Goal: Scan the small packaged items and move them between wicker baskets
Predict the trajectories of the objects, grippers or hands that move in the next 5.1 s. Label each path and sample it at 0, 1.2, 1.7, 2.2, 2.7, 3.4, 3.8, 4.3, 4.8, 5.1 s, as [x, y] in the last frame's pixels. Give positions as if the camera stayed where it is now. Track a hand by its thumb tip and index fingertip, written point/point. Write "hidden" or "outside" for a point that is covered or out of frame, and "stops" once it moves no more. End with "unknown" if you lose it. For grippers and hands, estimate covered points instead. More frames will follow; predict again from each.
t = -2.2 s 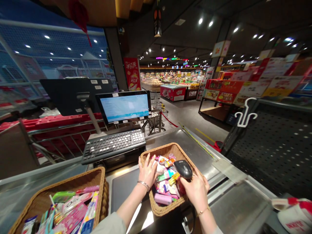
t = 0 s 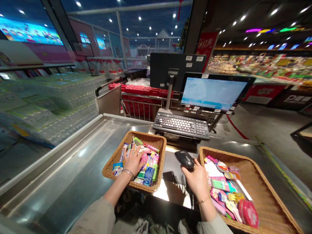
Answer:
black barcode scanner: [185, 160] [183, 159] [184, 159] [185, 160] [184, 161] [182, 162] [182, 162] [181, 162] [190, 161] [199, 163]
green and white flat box: [139, 174] [135, 173] [136, 172] [142, 158] [155, 152] [164, 149] [164, 148] [164, 148] [171, 147] [178, 147]
left hand: [145, 161]/[145, 152] [129, 178]/[130, 170] [130, 175]/[133, 168] [134, 160]/[137, 154] [148, 155]/[149, 149] [158, 152]/[159, 146] [158, 151]/[160, 145] [159, 150]/[160, 144] [165, 149]/[166, 142] [172, 149]/[173, 142]
right hand: [184, 166]/[184, 167] [181, 165]/[182, 165] [183, 165]/[184, 165] [184, 167]/[184, 165] [184, 170]/[183, 166] [184, 172]/[182, 168] [183, 172]/[181, 169] [183, 172]/[180, 170] [190, 171]/[189, 166] [199, 172]/[199, 169]

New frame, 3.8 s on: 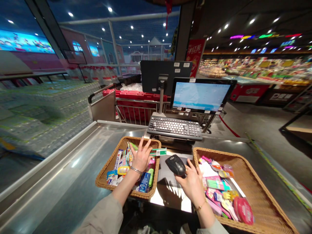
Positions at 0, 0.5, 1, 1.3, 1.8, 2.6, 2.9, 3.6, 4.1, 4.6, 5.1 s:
black barcode scanner: [175, 165] [175, 165] [183, 164] [193, 165] [209, 170] [245, 184] [261, 192] [270, 198] [259, 189] [231, 173] [218, 168]
green and white flat box: [158, 152] [159, 152] [166, 150] [173, 150] [189, 154] [222, 170] [233, 176] [248, 183] [245, 184] [225, 183] [225, 183]
left hand: [152, 156]/[154, 149] [153, 155]/[154, 148] [159, 153]/[160, 146] [166, 152]/[167, 145] [178, 154]/[180, 147] [204, 166]/[206, 160] [213, 173]/[215, 166] [233, 184]/[230, 174] [228, 178]/[226, 167] [208, 169]/[204, 156] [198, 167]/[192, 153]
right hand: [177, 175]/[175, 172] [177, 175]/[175, 173] [184, 173]/[183, 169] [193, 174]/[192, 170] [208, 178]/[208, 176] [242, 192]/[240, 190] [256, 199]/[254, 200] [266, 204]/[264, 202] [255, 195]/[252, 195] [228, 181]/[228, 180] [216, 175]/[215, 173]

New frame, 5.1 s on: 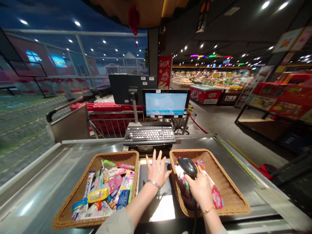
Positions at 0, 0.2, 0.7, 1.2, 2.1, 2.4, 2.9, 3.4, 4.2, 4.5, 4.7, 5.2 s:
black barcode scanner: [187, 166] [183, 166] [170, 167] [164, 168] [162, 168] stops
blue flat box: [123, 199] [123, 199] [123, 199] [123, 199] [123, 199] [123, 199] [121, 207] [122, 192] [121, 185] [122, 185] [121, 187] [121, 181]
left hand: [172, 170]/[167, 157] [167, 169]/[163, 157] [153, 171]/[148, 159] [137, 171]/[135, 162] [127, 187]/[124, 182] [131, 189]/[124, 183] [132, 191]/[125, 187] [126, 177]/[119, 180] [118, 187]/[118, 178] [118, 186]/[119, 182] [116, 188]/[119, 183] [118, 184]/[118, 182]
right hand: [186, 173]/[187, 171] [182, 172]/[182, 171] [169, 174]/[170, 173] [163, 175]/[165, 173] [161, 176]/[163, 174] stops

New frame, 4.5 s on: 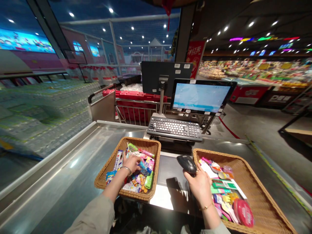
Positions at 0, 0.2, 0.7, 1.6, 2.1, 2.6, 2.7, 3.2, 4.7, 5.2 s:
black barcode scanner: [187, 164] [186, 165] [186, 163] [184, 163] [182, 164] [179, 165] [179, 164] [178, 165] [185, 165] [200, 168]
blue flat box: [145, 168] [144, 170] [144, 165] [155, 151] [160, 151] [162, 151] [163, 151] [164, 151] [171, 151] [183, 155]
left hand: [140, 168]/[141, 164] [139, 169]/[141, 166] [141, 166]/[141, 164] [151, 152]/[151, 151] [157, 154]/[157, 153] [159, 154]/[159, 154] [160, 154]/[159, 154] [161, 154]/[160, 153] [165, 153]/[166, 152] [176, 156]/[177, 154]
right hand: [186, 171]/[186, 170] [186, 171]/[186, 170] [186, 171]/[186, 168] [184, 172]/[184, 168] [182, 173]/[181, 170] [180, 174]/[178, 170] [180, 174]/[178, 170] [179, 175]/[178, 172] [186, 175]/[184, 171] [198, 177]/[198, 173]

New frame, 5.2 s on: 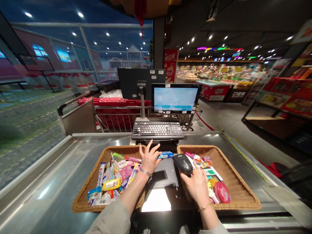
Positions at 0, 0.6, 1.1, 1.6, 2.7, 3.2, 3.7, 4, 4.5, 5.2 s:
black barcode scanner: [183, 164] [198, 166] [213, 170] [224, 175] [196, 163] [169, 161] [158, 161] [156, 161] [155, 162] [158, 161]
blue flat box: [166, 155] [181, 161] [195, 169] [201, 172] [192, 179] stops
yellow flat candy case: [112, 185] [112, 185] [112, 185] [112, 185] [112, 185] [112, 185] [112, 185] [113, 185] [114, 184] [121, 178]
left hand: [161, 157]/[161, 155] [178, 161]/[179, 158] [190, 168]/[193, 165] [197, 171]/[197, 169] [174, 165]/[172, 156] [137, 167]/[137, 160] [113, 179]/[114, 173] [111, 183]/[109, 180] [116, 184]/[109, 179] [120, 178]/[119, 177]
right hand: [182, 172]/[182, 168] [196, 173]/[196, 171] [211, 178]/[211, 174] [221, 182]/[221, 181] [194, 170]/[195, 169] [169, 168]/[170, 167] [157, 169]/[158, 168] [155, 169]/[157, 168] [155, 169]/[156, 168] [157, 168]/[159, 168]

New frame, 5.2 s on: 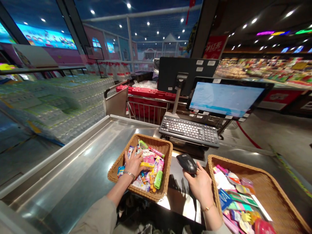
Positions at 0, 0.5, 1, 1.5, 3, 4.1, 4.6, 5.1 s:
black barcode scanner: [187, 163] [190, 165] [191, 167] [192, 168] [195, 169] [222, 179] [241, 188] [269, 202]
yellow flat candy case: [146, 165] [157, 160] [166, 156] [171, 155] [175, 153] [199, 159] [217, 168] [233, 182]
left hand: [145, 165]/[144, 163] [153, 162]/[151, 161] [160, 156]/[159, 157] [165, 155]/[164, 157] [169, 153]/[169, 155] [191, 158]/[190, 159] [204, 163]/[204, 165] [223, 179]/[221, 176]
right hand: [185, 171]/[186, 171] [189, 173]/[189, 172] [191, 176]/[190, 175] [192, 178]/[191, 176] [195, 179]/[193, 177] [221, 188]/[220, 182] [240, 197]/[237, 191] [268, 211]/[263, 206]

